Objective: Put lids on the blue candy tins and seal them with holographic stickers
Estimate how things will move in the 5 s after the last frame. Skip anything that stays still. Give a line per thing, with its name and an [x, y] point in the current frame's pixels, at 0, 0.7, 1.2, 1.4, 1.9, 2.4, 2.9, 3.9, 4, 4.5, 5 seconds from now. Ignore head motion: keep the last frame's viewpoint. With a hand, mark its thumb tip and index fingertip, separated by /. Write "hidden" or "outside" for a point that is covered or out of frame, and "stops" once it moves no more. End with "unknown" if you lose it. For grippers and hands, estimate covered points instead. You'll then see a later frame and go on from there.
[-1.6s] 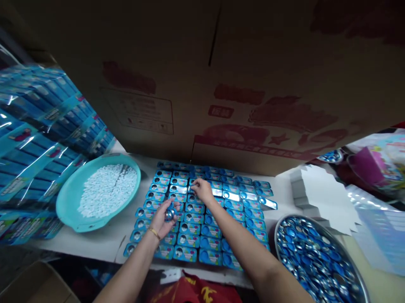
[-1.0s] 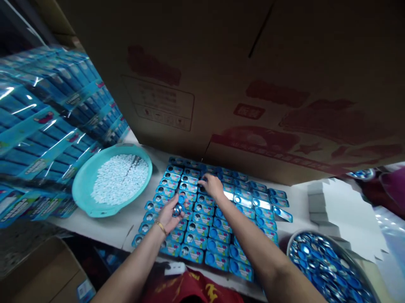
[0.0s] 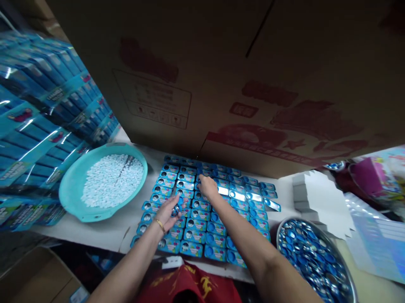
handful of blue round lids: [176, 210] [176, 218] [174, 212] [174, 212] [176, 226] [177, 232] [170, 226] [164, 229] [167, 231] [163, 235] [164, 233]
blue round lid: hidden hidden hidden hidden hidden [185, 217] [197, 196] hidden hidden hidden hidden
left hand: [181, 195]/[181, 196] [180, 203]/[184, 205] [174, 206]/[179, 201] [174, 203]/[178, 200] [179, 212]/[184, 214] [183, 220]/[184, 219] [181, 216]/[177, 214] [169, 219]/[173, 212] [172, 219]/[175, 215] [171, 224]/[175, 222] [171, 220]/[172, 222]
right hand: [196, 186]/[196, 180] [195, 198]/[194, 197] unknown

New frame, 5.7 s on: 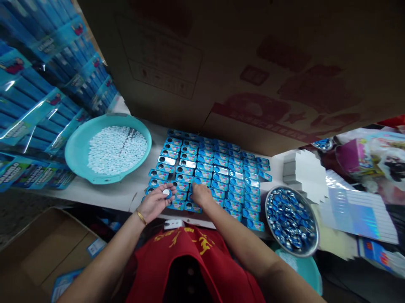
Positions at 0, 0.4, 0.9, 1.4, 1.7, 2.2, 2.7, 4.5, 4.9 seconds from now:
handful of blue round lids: [167, 194] [172, 202] [164, 200] [161, 205] [154, 214] [149, 210] hidden hidden hidden
handful of blue round lids: hidden hidden hidden hidden hidden hidden hidden [249, 210] [216, 206]
left hand: [169, 195]/[171, 186] [178, 194]/[180, 194] [167, 198]/[169, 190] [171, 201]/[169, 199] [160, 205]/[161, 201] [144, 196]/[152, 195] [134, 194]/[142, 192] [240, 197]/[250, 201] unknown
right hand: [193, 195]/[193, 189] [180, 197]/[178, 192] [190, 205]/[189, 198] [182, 204]/[183, 197] [166, 204]/[164, 203] [167, 203]/[166, 194] [174, 192]/[173, 188] [253, 208]/[248, 204] [192, 209]/[186, 204]

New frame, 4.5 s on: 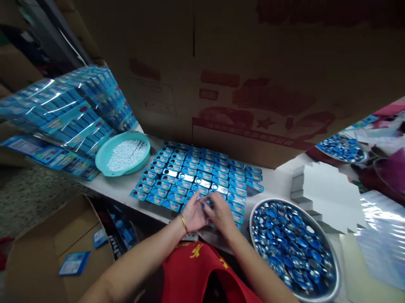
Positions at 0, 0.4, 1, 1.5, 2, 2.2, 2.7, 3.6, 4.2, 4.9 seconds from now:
handful of blue round lids: [206, 205] [180, 198] [150, 192] [138, 188] [139, 185] [138, 185] [138, 184] [141, 191] [134, 190] [144, 186]
right hand: [209, 203]/[208, 200] [158, 196]/[154, 192] [148, 189]/[147, 184] [165, 177]/[168, 176] unknown

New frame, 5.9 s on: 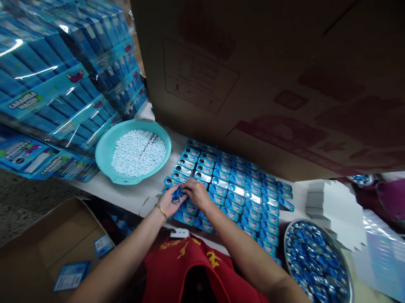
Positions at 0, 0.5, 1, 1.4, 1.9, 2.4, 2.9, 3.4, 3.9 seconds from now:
handful of blue round lids: [177, 196] [177, 192] [174, 195] [180, 194] [177, 187] [179, 186] [178, 182] [179, 181] [175, 181]
blue round lid: [184, 188] [200, 169] [200, 172] hidden hidden hidden hidden hidden hidden
blue round lid: hidden hidden hidden [189, 183] [202, 162] hidden hidden hidden hidden
left hand: [179, 184]/[180, 183] [180, 182]/[181, 180] [178, 184]/[181, 182] [181, 186]/[183, 184] [177, 180]/[182, 179] [181, 178]/[184, 177] [179, 176]/[182, 175] [181, 173]/[185, 171] [179, 173]/[183, 171]
right hand: [184, 189]/[180, 189] [198, 174]/[200, 165] [196, 174]/[196, 168] [189, 183]/[186, 182] [201, 167]/[203, 160] [185, 180]/[181, 179] [202, 160]/[203, 155] [188, 174]/[185, 173] unknown

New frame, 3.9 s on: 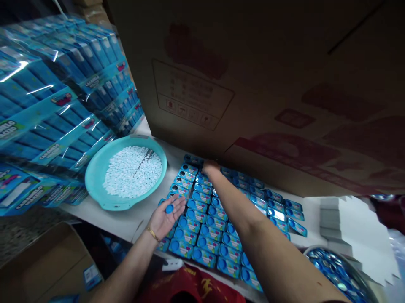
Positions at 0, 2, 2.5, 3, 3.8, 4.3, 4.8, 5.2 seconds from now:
handful of blue round lids: hidden hidden hidden hidden [163, 207] [155, 196] [163, 197] [159, 199]
blue round lid: hidden hidden hidden hidden hidden hidden [174, 179] [185, 164]
left hand: [173, 198]/[179, 195] [160, 215]/[164, 208] [169, 216]/[173, 212] [194, 208]/[204, 211] [167, 201]/[168, 195] [153, 190]/[159, 186] [162, 191]/[165, 187] [158, 192]/[161, 190]

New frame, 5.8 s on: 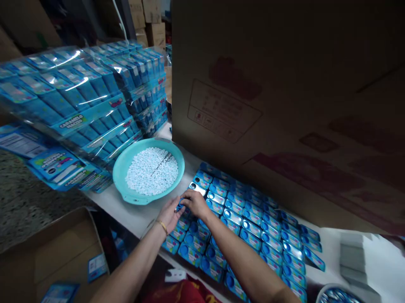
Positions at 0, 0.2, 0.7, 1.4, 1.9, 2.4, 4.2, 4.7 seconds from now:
handful of blue round lids: [179, 207] [178, 208] [177, 207] [176, 221] [171, 222] [171, 217] hidden hidden
blue round lid: hidden hidden hidden [183, 202] [195, 181] hidden hidden hidden
left hand: [180, 198]/[180, 198] [180, 202]/[181, 201] [180, 207]/[181, 197] [178, 224]/[178, 207] [175, 218]/[175, 204] [173, 218]/[174, 199] [145, 214]/[151, 212] [160, 213]/[165, 212]
right hand: [181, 201]/[178, 200] [197, 185]/[196, 184] [198, 181]/[200, 176] [186, 201]/[184, 196] [195, 184]/[196, 178] [177, 210]/[174, 207] [272, 235]/[271, 228] unknown

